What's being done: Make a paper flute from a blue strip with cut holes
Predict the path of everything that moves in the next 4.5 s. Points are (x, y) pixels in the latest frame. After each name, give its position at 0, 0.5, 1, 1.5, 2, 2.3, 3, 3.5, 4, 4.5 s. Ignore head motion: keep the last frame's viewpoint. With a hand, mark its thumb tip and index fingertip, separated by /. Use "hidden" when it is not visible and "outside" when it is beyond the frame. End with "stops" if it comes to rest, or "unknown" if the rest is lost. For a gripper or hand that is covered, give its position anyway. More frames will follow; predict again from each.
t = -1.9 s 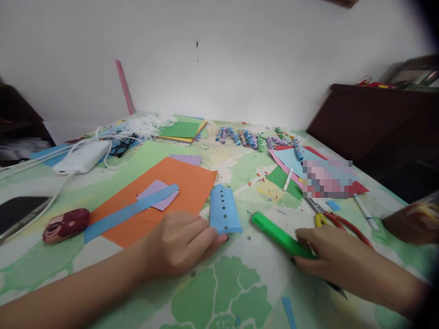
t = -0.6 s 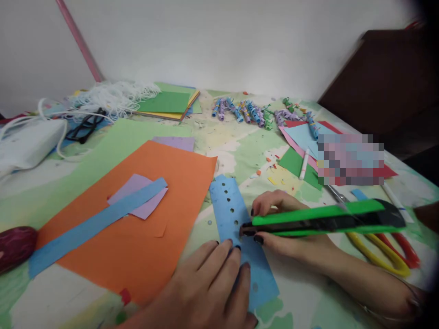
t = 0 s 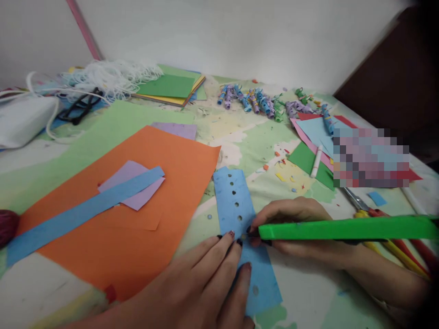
green utility knife: (336, 229) (332, 224) (343, 232) (343, 227) (355, 243) (359, 241) (390, 246) (361, 218) (362, 223) (365, 225)
left hand: (252, 318)/(248, 270) (251, 326)/(250, 278) (252, 323)/(251, 279) (243, 319)/(248, 276) (257, 312)/(247, 270) (241, 299)/(239, 249) (252, 291)/(253, 262) (270, 290)/(271, 264) (257, 281)/(265, 262) (255, 282)/(264, 264)
right hand: (266, 240)/(255, 232) (269, 242)/(254, 230) (267, 248)/(256, 234) (268, 242)/(259, 235) (268, 241)/(257, 232) (265, 233)/(264, 225) (285, 226)/(280, 216) (277, 235)/(269, 230) stops

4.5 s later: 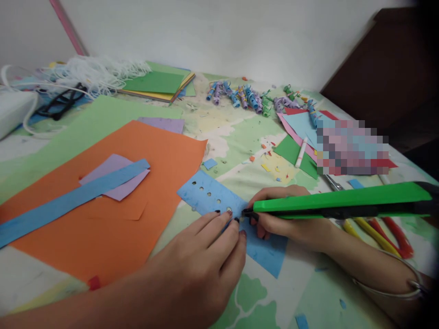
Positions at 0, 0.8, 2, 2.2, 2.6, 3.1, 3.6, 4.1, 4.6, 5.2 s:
blue paper strip with holes: (232, 218) (232, 218) (225, 227) (225, 226) (225, 226) (224, 227) (224, 227) (225, 227) (228, 251) (223, 249)
green utility knife: (335, 203) (340, 201) (337, 196) (338, 198) (337, 197) (340, 199) (349, 206) (354, 207) (329, 194) (332, 192)
left hand: (234, 262)/(246, 247) (236, 255)/(248, 242) (218, 241)/(246, 218) (219, 242)/(245, 217) (219, 244)/(245, 217) (220, 242)/(245, 217) (220, 242)/(246, 217) (223, 244)/(245, 218) (236, 265)/(246, 222) (232, 267)/(236, 222)
right hand: (257, 219)/(249, 216) (260, 218)/(251, 215) (260, 223)/(257, 222) (260, 224)/(257, 221) (260, 226)/(257, 222) (262, 227)/(257, 222) (262, 224)/(260, 225) (262, 223)/(260, 225) (259, 216)/(253, 217) (259, 216)/(255, 217)

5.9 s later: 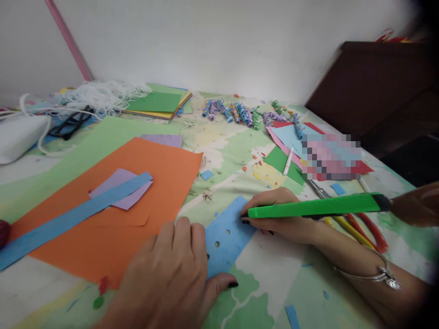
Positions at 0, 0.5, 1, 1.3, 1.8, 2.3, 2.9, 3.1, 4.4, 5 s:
blue paper strip with holes: (216, 247) (224, 258) (225, 257) (224, 257) (226, 260) (252, 261) (252, 260) (253, 259) (267, 243) (262, 237)
green utility knife: (312, 207) (295, 188) (302, 192) (304, 192) (301, 206) (296, 194) (300, 196) (303, 198) (304, 204) (306, 203)
left hand: (232, 281)/(197, 254) (239, 269)/(238, 245) (231, 266)/(237, 229) (232, 265)/(238, 229) (222, 208)/(235, 201) (229, 210)/(230, 205) (227, 212)/(228, 206) (226, 210)/(228, 206) (222, 214)/(207, 227) (224, 212)/(213, 220)
right hand: (247, 220)/(243, 220) (243, 213)/(242, 215) (246, 211)/(247, 218) (247, 212)/(247, 217) (242, 223)/(238, 221) (240, 220)/(243, 224) (241, 219)/(244, 223) (241, 217)/(245, 223) (239, 222)/(247, 229) (239, 221)/(247, 231)

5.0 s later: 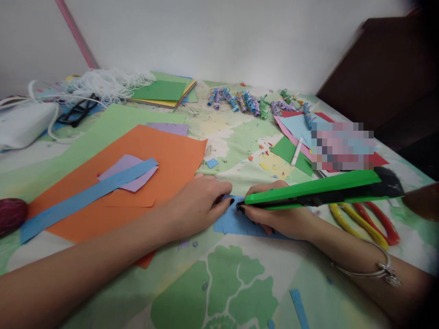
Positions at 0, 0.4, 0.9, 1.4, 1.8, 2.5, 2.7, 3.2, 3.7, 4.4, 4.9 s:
blue paper strip with holes: (268, 224) (267, 223) (254, 199) (251, 200) (251, 200) (241, 198) (241, 199) (239, 198) (234, 198) stops
green utility knife: (316, 191) (319, 192) (310, 199) (312, 196) (315, 196) (317, 202) (318, 202) (319, 202) (322, 202) (326, 204) (329, 208)
left hand: (230, 199)/(218, 206) (231, 199)/(218, 206) (221, 209)/(210, 215) (228, 204)/(216, 209) (228, 205)/(217, 209) (227, 203)/(214, 213) (227, 204)/(214, 212) (226, 204)/(214, 215) (223, 206)/(213, 220) (224, 207)/(209, 224) (222, 205)/(209, 223)
right hand: (245, 208)/(253, 218) (246, 209)/(255, 219) (242, 214)/(248, 223) (243, 211)/(248, 222) (244, 211)/(250, 222) (242, 214)/(247, 222) (242, 212)/(246, 220) (244, 214)/(247, 222) (245, 216)/(247, 225) (244, 216)/(246, 223) (246, 215)/(244, 223)

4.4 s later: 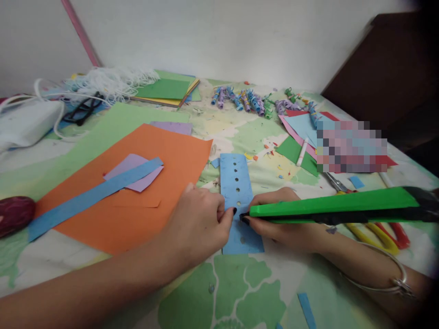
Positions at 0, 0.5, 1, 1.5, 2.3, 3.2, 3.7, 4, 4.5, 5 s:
blue paper strip with holes: (239, 198) (239, 199) (238, 199) (242, 166) (245, 157) (249, 167) (250, 170) (257, 174) (264, 188) (273, 197)
green utility knife: (335, 207) (338, 211) (341, 211) (344, 227) hidden hidden hidden hidden hidden hidden
left hand: (229, 208)/(215, 225) (227, 206)/(215, 223) (228, 207)/(217, 224) (223, 176)/(221, 186) (240, 212)/(223, 194) (243, 228)/(242, 211) (247, 233)/(245, 212) (256, 246)/(248, 215) (272, 279)/(243, 213) unknown
right hand: (250, 217)/(252, 224) (252, 217)/(250, 224) (252, 219)/(256, 226) (277, 179)/(265, 173) (289, 180)/(263, 169) (256, 225)/(266, 241) (267, 237)/(260, 244) (295, 254)/(277, 265) (273, 276)/(245, 229) (276, 286)/(250, 257)

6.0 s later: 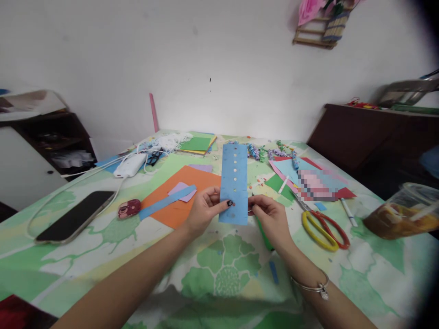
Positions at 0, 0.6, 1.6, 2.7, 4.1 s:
blue paper strip with holes: (234, 184) (241, 187) (252, 195) (244, 214) (245, 208)
green utility knife: (265, 235) (265, 235) (265, 235) (274, 205) (286, 193)
left hand: (233, 202)/(230, 196) (236, 202)/(230, 199) (242, 211)/(237, 209) (240, 227)/(235, 197) (250, 236)/(243, 210)
right hand: (251, 206)/(247, 203) (242, 210)/(238, 211) (248, 205)/(244, 207) (271, 196)/(266, 189) (285, 192)/(275, 196)

